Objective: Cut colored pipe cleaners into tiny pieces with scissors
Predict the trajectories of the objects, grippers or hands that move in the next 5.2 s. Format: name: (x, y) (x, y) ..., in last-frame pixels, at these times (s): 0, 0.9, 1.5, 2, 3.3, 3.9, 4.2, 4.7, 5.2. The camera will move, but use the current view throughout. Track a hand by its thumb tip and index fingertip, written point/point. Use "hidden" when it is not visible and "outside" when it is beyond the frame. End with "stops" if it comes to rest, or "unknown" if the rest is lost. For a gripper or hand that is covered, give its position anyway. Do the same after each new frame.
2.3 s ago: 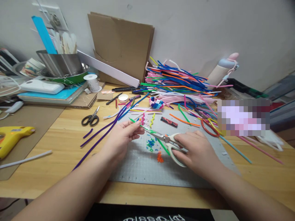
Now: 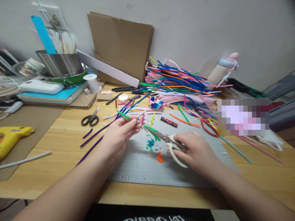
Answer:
right hand: (172, 148)/(179, 150) (172, 149)/(179, 152) (173, 144)/(176, 141) (170, 149)/(174, 146) (170, 152)/(176, 150) (170, 150)/(178, 153) (171, 150)/(178, 152) (170, 151)/(177, 151) (172, 149)/(179, 152)

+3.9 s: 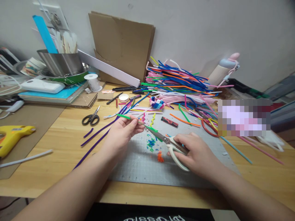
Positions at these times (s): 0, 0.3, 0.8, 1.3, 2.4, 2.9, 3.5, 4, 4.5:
green pipe cleaner piece: (137, 122) (137, 122) (138, 123) (138, 123) (133, 120) (133, 120) (135, 121) (134, 121) (133, 119)
right hand: (170, 150)/(178, 152) (171, 150)/(179, 152) (170, 150)/(177, 151) (172, 149)/(180, 152) (171, 148)/(174, 144) (170, 149)/(174, 146) (170, 151)/(177, 151) stops

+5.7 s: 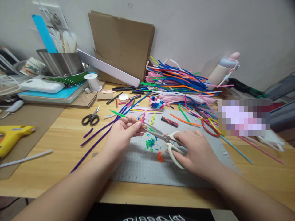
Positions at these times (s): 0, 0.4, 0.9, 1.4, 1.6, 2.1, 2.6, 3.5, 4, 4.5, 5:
green pipe cleaner piece: (133, 120) (134, 120) (134, 120) (131, 119) (132, 120) (134, 122) (134, 122) (131, 119) (131, 119) (137, 112) (130, 118)
left hand: (145, 122)/(137, 122) (144, 121)/(138, 122) (143, 121)/(137, 122) (144, 121)/(137, 122) (144, 122)/(138, 123) (145, 123)/(139, 123) (145, 124)/(140, 123) (141, 119)/(134, 119) (144, 122)/(140, 119) (145, 123)/(144, 117) (144, 120)/(143, 122)
right hand: (171, 148)/(175, 145) (170, 150)/(177, 147) (172, 150)/(179, 150) (172, 149)/(179, 151) (172, 150)/(176, 149) (171, 150)/(176, 148) (171, 149)/(175, 146) (172, 147)/(178, 147) (171, 148)/(176, 145) (171, 148)/(176, 146) (171, 147)/(176, 142)

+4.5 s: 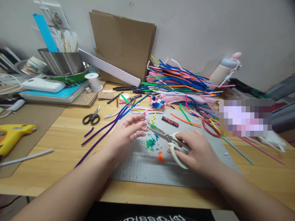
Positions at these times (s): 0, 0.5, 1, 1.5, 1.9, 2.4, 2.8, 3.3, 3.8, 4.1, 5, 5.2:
green pipe cleaner piece: (137, 112) (131, 118) (131, 118) (146, 121) (147, 128) (138, 123) (134, 119) (133, 120) (135, 120) (133, 116) (133, 122) (133, 122)
left hand: (146, 122)/(145, 117) (145, 119)/(144, 122) (148, 123)/(145, 123) (144, 123)/(144, 120) (153, 135)/(152, 130) (145, 120)/(144, 122) (141, 116)/(140, 119) (141, 115)/(139, 119) (139, 116)/(138, 119) (144, 120)/(141, 123) stops

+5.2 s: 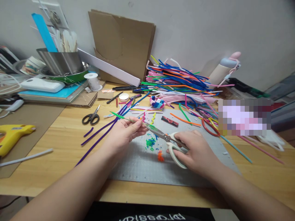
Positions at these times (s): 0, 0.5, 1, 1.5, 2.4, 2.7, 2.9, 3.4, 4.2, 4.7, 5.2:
right hand: (171, 148)/(175, 147) (172, 147)/(180, 150) (173, 149)/(176, 143) (172, 148)/(175, 143) (173, 146)/(178, 147) (172, 148)/(176, 142) (172, 146)/(175, 141) (172, 146)/(175, 141) (173, 145)/(176, 140) (173, 145)/(175, 139) (171, 146)/(175, 144)

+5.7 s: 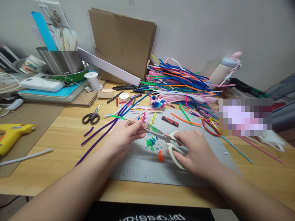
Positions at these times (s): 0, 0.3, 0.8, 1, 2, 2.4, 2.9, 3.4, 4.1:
white-handled scissors: (167, 138) (167, 138) (168, 138) (169, 137) (173, 138) (174, 137) (177, 140) (182, 157) (184, 132)
green pipe cleaner piece: (135, 122) (135, 122) (135, 122) (135, 122) (129, 123) (126, 129) (129, 127) (131, 126) hidden
light blue pipe cleaner piece: (184, 145) (184, 145) (184, 145) (184, 145) (184, 145) (184, 145) (184, 145) (183, 144) (163, 119)
left hand: (145, 120)/(144, 125) (146, 120)/(145, 125) (145, 120)/(145, 125) (145, 120)/(144, 125) (130, 129)/(131, 128) (130, 133)/(131, 130) (142, 127)/(140, 129) (179, 140)/(181, 141) (149, 125)/(147, 128)
right hand: (171, 149)/(174, 144) (172, 148)/(176, 146) (172, 148)/(178, 147) (173, 146)/(179, 146) (181, 145)/(184, 144) (181, 144)/(182, 141) (187, 145)/(188, 144) (196, 160)/(198, 161) (189, 143)/(192, 143)

